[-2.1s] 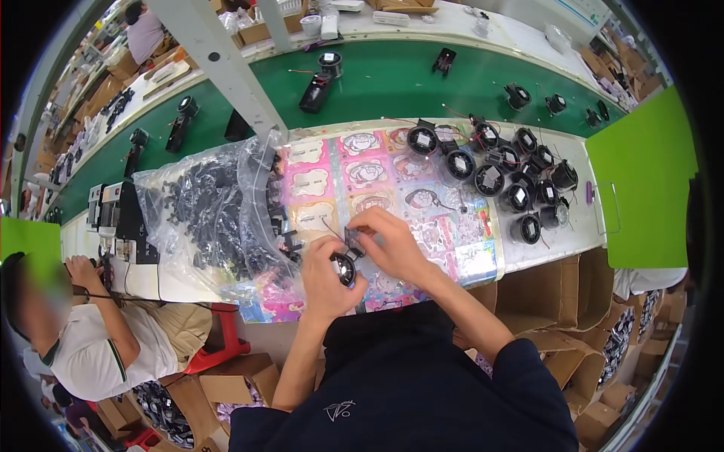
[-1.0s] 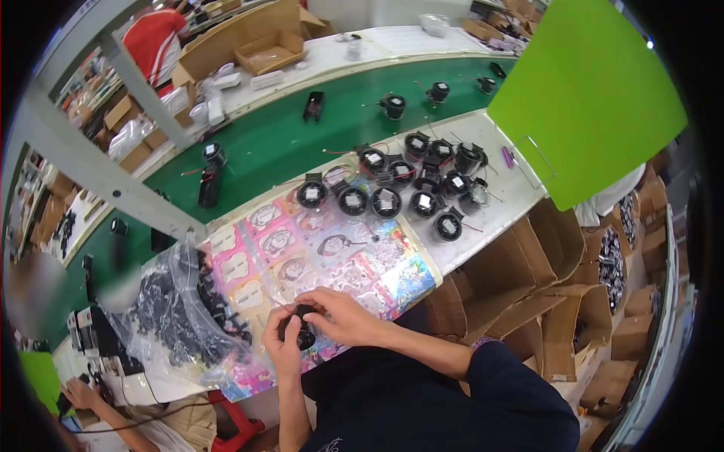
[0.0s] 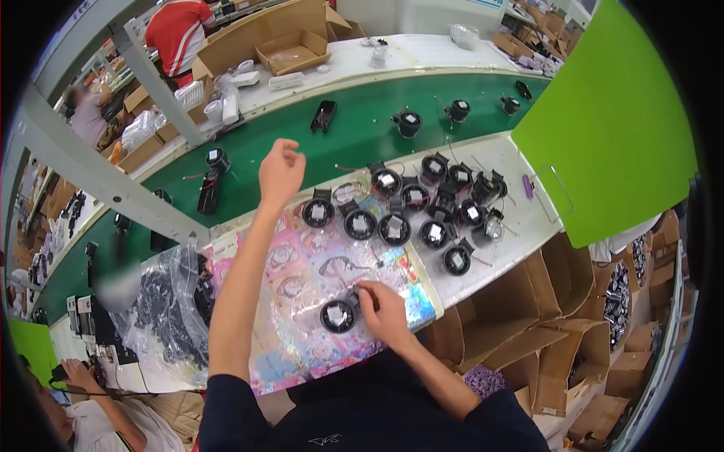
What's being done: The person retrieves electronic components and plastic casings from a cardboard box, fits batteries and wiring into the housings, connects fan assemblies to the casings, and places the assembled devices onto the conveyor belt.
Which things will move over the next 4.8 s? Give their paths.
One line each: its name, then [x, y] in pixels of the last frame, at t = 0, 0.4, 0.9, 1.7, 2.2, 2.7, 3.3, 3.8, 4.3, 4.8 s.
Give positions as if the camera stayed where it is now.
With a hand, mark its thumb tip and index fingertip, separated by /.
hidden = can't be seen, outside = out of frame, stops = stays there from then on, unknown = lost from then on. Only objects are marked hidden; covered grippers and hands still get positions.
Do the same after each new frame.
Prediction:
round black fan assembly: [337, 315] [334, 319] [337, 316] [392, 314] [393, 312] [357, 314] [356, 314] [278, 170] [262, 139] [249, 142]
black plastic handle casing: [324, 115] [323, 113] [279, 150] [291, 302] [294, 294] [306, 311] [319, 317] [264, 222] [260, 172] [246, 177]
left hand: [304, 157]/[293, 146] [327, 127]/[308, 106] [282, 166]/[262, 144] [295, 330]/[299, 294] [291, 311]/[316, 286] [306, 327]/[310, 298] [331, 331]/[334, 312] [273, 206]/[273, 200] [261, 158]/[252, 161] [387, 139]/[377, 115]
right hand: [360, 293]/[360, 284] [358, 294]/[360, 287] [359, 291]/[360, 285] [395, 333]/[376, 309] [377, 330]/[387, 292] [347, 337]/[349, 298] [368, 328]/[347, 303] [370, 293]/[379, 270] [372, 287]/[375, 276] [371, 287]/[375, 277]

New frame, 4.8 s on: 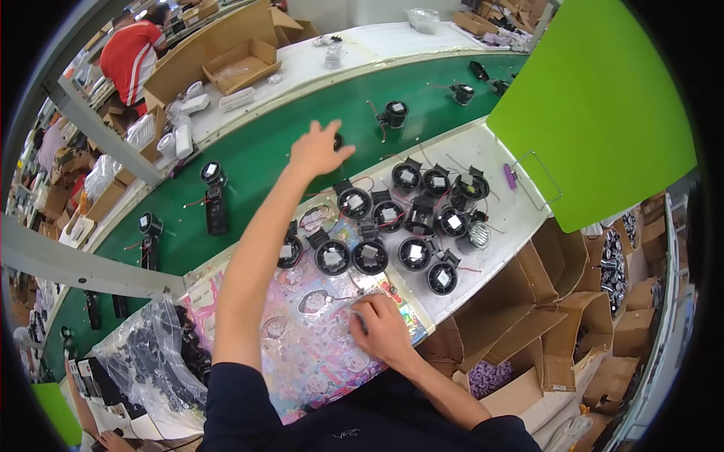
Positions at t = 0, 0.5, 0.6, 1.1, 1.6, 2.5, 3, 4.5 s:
round black fan assembly: [336, 142] [256, 264] [259, 341] [256, 392] [240, 409] [240, 409] [240, 409] [263, 383]
small black hinge clip: hidden hidden hidden hidden [206, 333] [314, 314] [309, 316] [284, 339]
left hand: [350, 151]/[336, 125] [268, 258]/[264, 250] [275, 330]/[271, 325] [289, 393]/[287, 380] [290, 401]/[270, 380] unknown
right hand: [355, 318]/[357, 309] [356, 319]/[358, 314] [355, 318]/[357, 314] [204, 362]/[196, 353] [211, 334]/[198, 318] [319, 325]/[317, 314] [314, 324]/[310, 312] [283, 348]/[279, 336]

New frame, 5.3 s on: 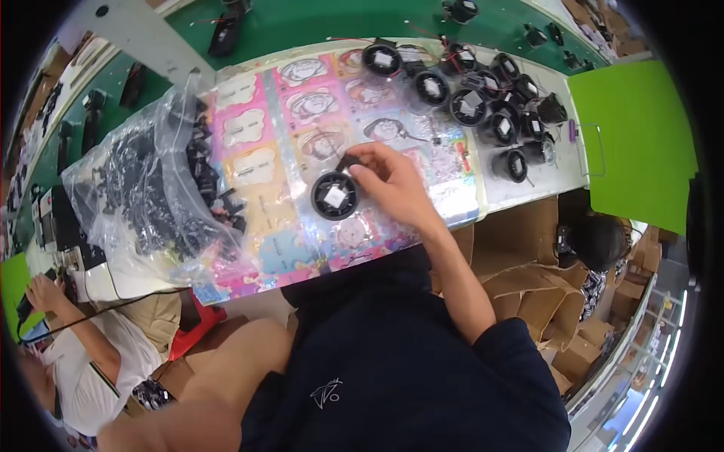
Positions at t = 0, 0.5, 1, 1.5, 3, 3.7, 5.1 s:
round black fan assembly: [335, 195] [338, 195] [337, 195] [356, 168] [381, 144] stops
small black hinge clip: [348, 164] [349, 165] [349, 166] [373, 145] [399, 130] stops
round black fan assembly: [464, 10] [464, 10] [464, 10] [464, 10] [430, 2] [275, 173] [306, 192]
right hand: [351, 176]/[346, 160] [352, 173]/[350, 157] [353, 172]/[349, 155] [371, 155]/[371, 131] [436, 7]/outside [276, 122]/[285, 111] [298, 160]/[314, 145]

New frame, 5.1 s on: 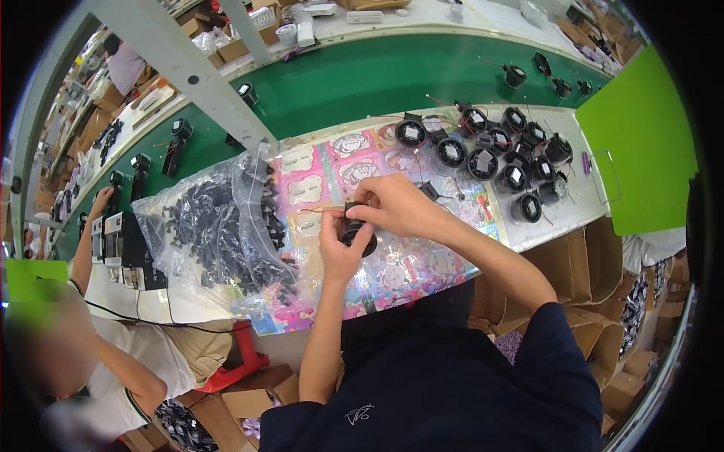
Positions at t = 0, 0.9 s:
left hand: [368, 225]/[350, 214] [335, 222]/[340, 228]

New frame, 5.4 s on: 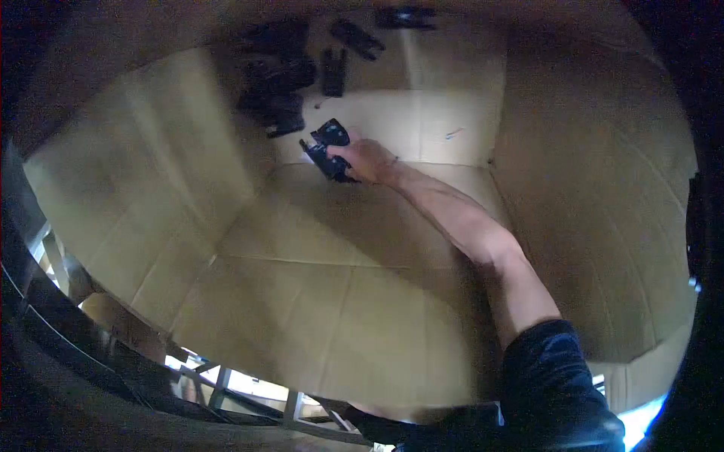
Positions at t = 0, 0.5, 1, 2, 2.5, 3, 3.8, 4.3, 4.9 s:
black plastic handle casing: hidden [335, 184] hidden outside outside stops
black plastic handle casing: hidden [374, 161] hidden outside outside stops

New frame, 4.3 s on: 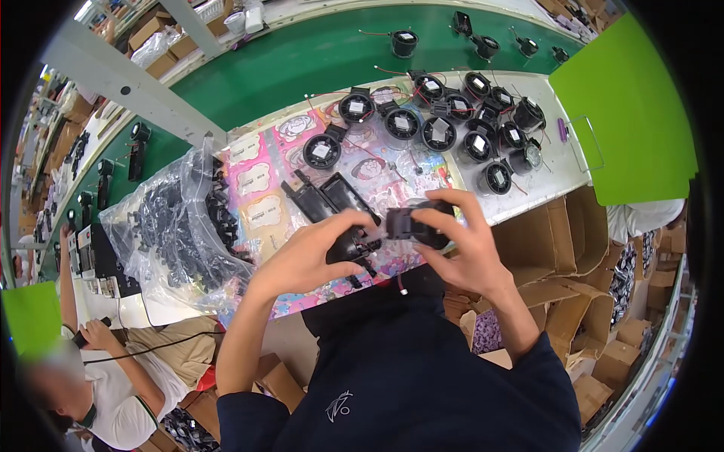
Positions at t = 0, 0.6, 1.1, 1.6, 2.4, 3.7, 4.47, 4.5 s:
round black fan assembly: [431, 225] [427, 230] [409, 229] [398, 210] [280, 47] [260, 53] stops
small black hinge clip: [398, 223] [392, 233] [378, 235] hidden hidden hidden hidden hidden
black plastic handle casing: [351, 244] [355, 243] [359, 248] [349, 224] [277, 80] [254, 86] stops
black plastic handle casing: [358, 271] [358, 271] [358, 271] [358, 271] [358, 271] [380, 256] stops
left hand: [365, 270]/[368, 234] [360, 270]/[354, 240] [371, 267]/[369, 221] [363, 235]/[362, 208] [278, 65]/[273, 72] [382, 266]/[373, 242] [377, 265]/[370, 243] [375, 263]/[369, 243]
right hand: [424, 246]/[418, 215] [423, 252]/[407, 226] [420, 247]/[384, 237] [407, 234]/[377, 218] [419, 193]/[424, 181] [395, 252]/[397, 245] [387, 254]/[392, 248] [387, 255]/[392, 248]

